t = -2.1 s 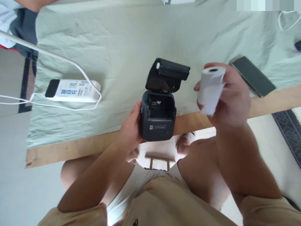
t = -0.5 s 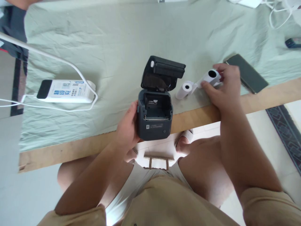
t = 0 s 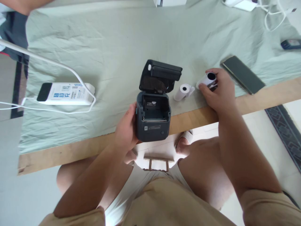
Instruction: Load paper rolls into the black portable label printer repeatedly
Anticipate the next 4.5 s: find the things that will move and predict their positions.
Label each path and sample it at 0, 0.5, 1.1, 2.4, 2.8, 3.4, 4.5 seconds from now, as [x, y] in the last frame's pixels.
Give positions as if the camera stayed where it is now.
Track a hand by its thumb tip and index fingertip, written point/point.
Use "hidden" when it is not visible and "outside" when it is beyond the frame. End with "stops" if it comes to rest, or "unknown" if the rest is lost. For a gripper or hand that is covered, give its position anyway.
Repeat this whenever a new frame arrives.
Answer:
white paper roll with wide black core: [207, 81] [218, 72] [204, 82] [155, 111] [158, 114] hidden hidden
left hand: [136, 99]/[147, 102] [148, 108]/[148, 102] [146, 109]/[147, 103] [146, 110]/[145, 100] [157, 125]/[144, 95] [154, 117]/[149, 103] [154, 115]/[149, 105]
right hand: [200, 87]/[205, 73] [211, 81]/[219, 68] [196, 88]/[200, 80] [156, 120]/[158, 122] [174, 109]/[181, 85] [161, 118]/[181, 126] [162, 117]/[179, 125]

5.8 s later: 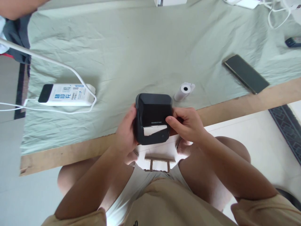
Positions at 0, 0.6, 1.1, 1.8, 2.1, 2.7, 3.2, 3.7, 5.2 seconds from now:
white paper roll with wide black core: hidden hidden hidden hidden hidden hidden hidden [158, 111] [207, 78]
left hand: [135, 103]/[142, 111] [134, 103]/[144, 108] [135, 103]/[145, 107] [135, 102]/[145, 108] [135, 101]/[145, 108] [134, 103]/[143, 107] [142, 109]/[146, 105] [145, 110]/[146, 103] [148, 113]/[147, 106]
right hand: [164, 117]/[179, 126] [164, 117]/[179, 126] [164, 119]/[180, 126] [160, 124]/[179, 125] [160, 124]/[179, 125] [160, 125]/[179, 125] [160, 124]/[179, 125] [176, 97]/[192, 108] [201, 85]/[209, 70]

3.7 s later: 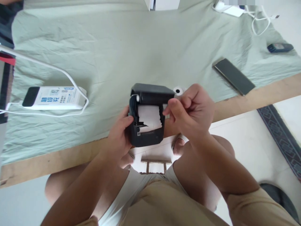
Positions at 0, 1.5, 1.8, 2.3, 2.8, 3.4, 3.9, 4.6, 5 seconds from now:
white paper roll with narrow core: [178, 92] [178, 92] [178, 92] [176, 94] [170, 106] [150, 108] [151, 111] [152, 119] hidden
white paper roll with wide black core: [150, 116] [198, 81] stops
left hand: [137, 114]/[139, 106] [140, 117]/[140, 110] [141, 115]/[141, 109] [140, 115]/[140, 111] [147, 112]/[143, 109] [146, 113]/[144, 110] [147, 114]/[146, 109] [153, 127]/[138, 101] [153, 131]/[139, 102]
right hand: [167, 101]/[183, 112] [193, 88]/[200, 73] [172, 101]/[173, 83] [173, 101]/[175, 91] [169, 110]/[176, 99] [160, 110]/[154, 113] [161, 109]/[152, 105] [168, 116]/[170, 103] [175, 111]/[173, 94]

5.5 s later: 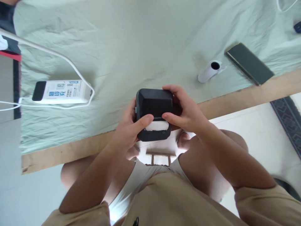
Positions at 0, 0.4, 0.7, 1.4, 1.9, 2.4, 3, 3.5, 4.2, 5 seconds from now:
white paper roll with narrow core: hidden hidden hidden [156, 108] [178, 101] [190, 84] [186, 83] stops
white paper roll with wide black core: [210, 72] [210, 72] [210, 72] [210, 72] [210, 72] [210, 72] [210, 70] [213, 73] [209, 74] [219, 68]
left hand: [157, 112]/[148, 98] [136, 97]/[145, 104] [138, 95]/[146, 103] [137, 96]/[145, 101] [137, 97]/[145, 103] [136, 97]/[144, 103] [136, 99]/[144, 104] [135, 99]/[144, 104] [135, 99]/[145, 99] [136, 98]/[144, 102]
right hand: [159, 116]/[160, 90] [163, 114]/[164, 88] [163, 121]/[164, 95] [169, 91]/[171, 93] [178, 101]/[172, 85] [180, 93]/[184, 78] [201, 77]/[213, 52] [198, 78]/[216, 73] [201, 82]/[206, 67] [204, 76]/[220, 58]

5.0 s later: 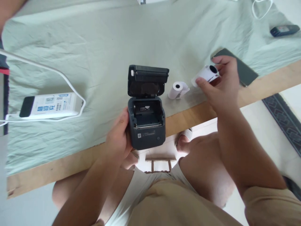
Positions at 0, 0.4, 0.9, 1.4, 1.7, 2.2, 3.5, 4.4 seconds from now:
white paper roll with wide black core: [206, 75] [200, 80] [164, 113] [146, 113] [146, 118] [149, 120] hidden hidden
left hand: [128, 107]/[136, 112] [126, 109]/[136, 111] [143, 113]/[142, 108] [142, 115]/[142, 111] [140, 115]/[141, 109] [152, 131]/[132, 99] [145, 117]/[138, 105] [143, 118]/[139, 108]
right hand: [194, 82]/[207, 64] [191, 86]/[195, 71] [163, 114]/[165, 107] [156, 110]/[153, 117] [153, 121]/[153, 126] [166, 109]/[172, 84] [154, 119]/[173, 121] unknown

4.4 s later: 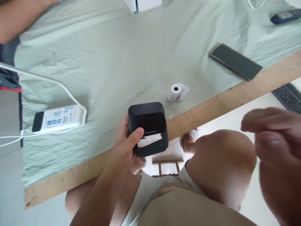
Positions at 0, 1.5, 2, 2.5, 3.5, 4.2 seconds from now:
left hand: [144, 125]/[140, 114] [146, 124]/[140, 113] [145, 125]/[139, 112] [145, 124]/[139, 114] [132, 113]/[139, 113] [130, 114]/[139, 117]

